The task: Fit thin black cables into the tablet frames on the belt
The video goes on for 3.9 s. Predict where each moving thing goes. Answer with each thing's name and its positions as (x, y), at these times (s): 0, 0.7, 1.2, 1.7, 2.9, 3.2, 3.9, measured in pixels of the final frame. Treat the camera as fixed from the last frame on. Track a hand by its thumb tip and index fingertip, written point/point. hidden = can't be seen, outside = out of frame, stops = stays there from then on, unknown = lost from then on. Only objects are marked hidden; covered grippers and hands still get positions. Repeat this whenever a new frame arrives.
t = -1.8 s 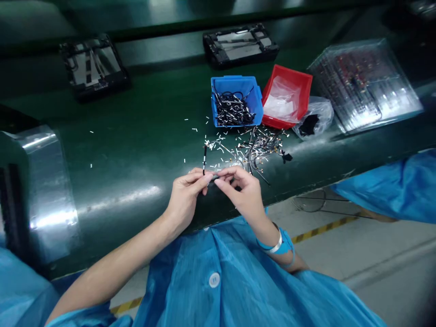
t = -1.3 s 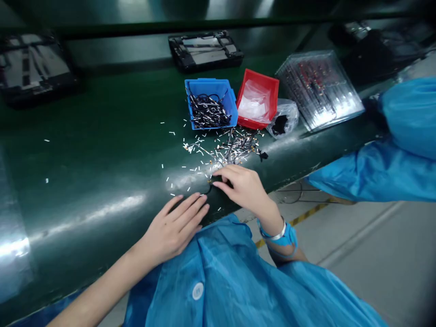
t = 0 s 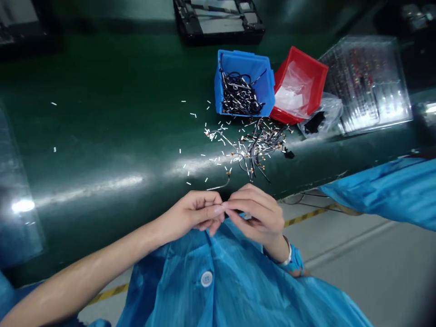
thin black cable: (221, 186) (220, 187) (227, 171) (228, 172) (222, 169) (209, 166) (203, 150)
left hand: (231, 207)/(220, 221) (223, 203)/(237, 191) (227, 214)/(232, 191) (227, 212)/(231, 190) (209, 178)/(211, 189) (205, 176)/(219, 174) (191, 164)/(197, 138)
right hand: (224, 207)/(221, 208) (229, 194)/(223, 191) (231, 173)/(225, 176) (238, 176)/(224, 174) (231, 168)/(223, 168) (213, 171)/(205, 173) (226, 143)/(217, 144)

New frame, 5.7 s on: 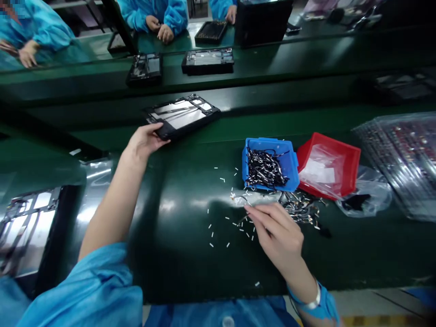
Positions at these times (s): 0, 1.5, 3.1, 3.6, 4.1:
thin black cable: (243, 199) (180, 231) (173, 219) hidden hidden
black tablet frame with silver panels: hidden (177, 249) (191, 245) (202, 193) (211, 147)
right hand: (253, 212)/(241, 207) (187, 227)/(184, 220) (229, 257)/(224, 232) (322, 260)/(311, 254) (304, 263)/(298, 261)

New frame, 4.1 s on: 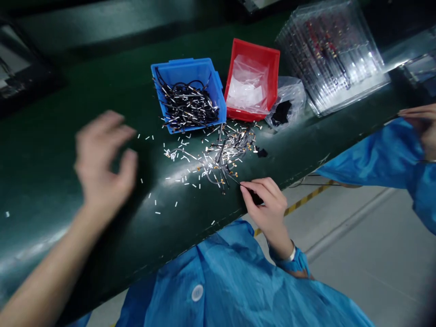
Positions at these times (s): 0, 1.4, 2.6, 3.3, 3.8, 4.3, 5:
thin black cable: hidden (183, 202) (196, 194) (194, 196) (193, 194) (193, 195) (174, 209)
left hand: (130, 184)/(130, 160) (171, 226)/(186, 218) (195, 222)/(208, 212) (195, 221)/(204, 208) (195, 221)/(205, 209) (195, 220)/(204, 209) (177, 219)/(181, 225)
right hand: (244, 186)/(239, 187) (241, 187)/(237, 189) (269, 168)/(262, 166) (265, 166)/(259, 167) (268, 154)/(267, 155) (272, 152)/(270, 151) (174, 218)/(183, 218)

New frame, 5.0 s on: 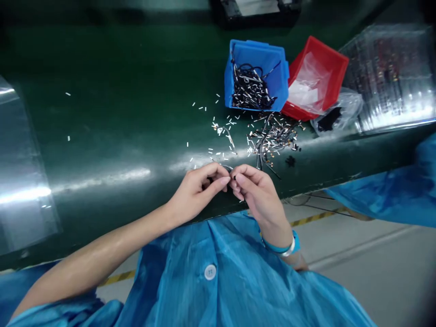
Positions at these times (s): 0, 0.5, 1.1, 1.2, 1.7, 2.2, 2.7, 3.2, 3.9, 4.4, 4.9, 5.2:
thin black cable: (228, 169) (223, 174) (231, 172) (231, 171) (231, 171) (233, 172) (231, 189) (231, 199) (235, 191) (233, 187) (232, 173) (231, 172)
left hand: (231, 178)/(229, 186) (227, 177)/(228, 188) (228, 206)/(237, 192) (227, 205)/(236, 192) (229, 207)/(237, 192) (229, 207)/(237, 192) (236, 193)/(231, 212) (243, 206)/(230, 213) (234, 195)/(236, 205) (230, 195)/(240, 195) (229, 210)/(239, 194) (225, 210)/(238, 193)
right hand: (233, 174)/(232, 181) (226, 181)/(223, 180) (245, 183)/(240, 183) (245, 182)/(239, 182) (243, 182)/(238, 182) (243, 179)/(240, 182) (233, 190)/(231, 192) (233, 201)/(229, 202) (236, 194)/(238, 195) (237, 192)/(234, 192) (242, 182)/(239, 179) (241, 179)/(237, 178)

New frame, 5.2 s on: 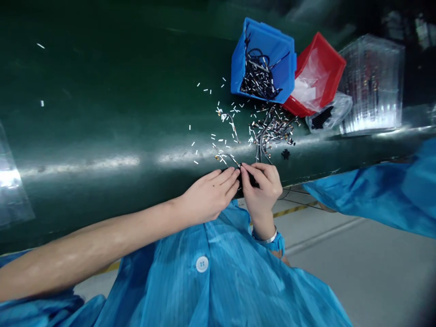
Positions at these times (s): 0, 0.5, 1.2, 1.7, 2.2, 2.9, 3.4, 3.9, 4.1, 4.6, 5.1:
thin black cable: (234, 160) (234, 161) (235, 161) (241, 163) (222, 141) (280, 116) (281, 107) (282, 104) (282, 102) (241, 133) (202, 126)
black tablet frame with silver panels: outside outside outside outside outside outside outside outside outside (172, 133) (172, 133)
left hand: (224, 197)/(238, 181) (226, 197)/(238, 180) (228, 194)/(238, 181) (230, 170)/(238, 157) (219, 141)/(221, 144) (228, 133)/(235, 115) outside outside outside (186, 195)/(210, 196) (206, 145)/(207, 160)
right hand: (244, 167)/(240, 166) (246, 175)/(238, 164) (248, 174)/(241, 166) (251, 159)/(249, 161) (224, 140)/(222, 144) (307, 99)/(308, 109) (288, 117)/(286, 123) unknown

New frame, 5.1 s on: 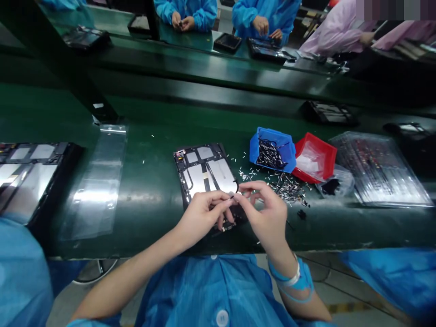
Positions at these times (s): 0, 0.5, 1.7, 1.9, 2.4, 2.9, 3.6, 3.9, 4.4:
thin black cable: (236, 189) (225, 188) (228, 190) (227, 187) (213, 198) (193, 185) stops
left hand: (238, 201)/(236, 210) (224, 203)/(239, 200) (225, 207)/(225, 175) (224, 207)/(222, 173) (175, 210)/(177, 191) (176, 211)/(186, 194) (176, 210)/(188, 196) (178, 212)/(189, 195) (179, 212)/(190, 193)
right hand: (238, 193)/(238, 195) (229, 199)/(221, 198) (234, 197)/(227, 199) (254, 187)/(245, 182) (216, 191)/(213, 191) (191, 180)/(190, 174) (198, 175)/(192, 171) (201, 194)/(191, 189) (202, 187)/(191, 183)

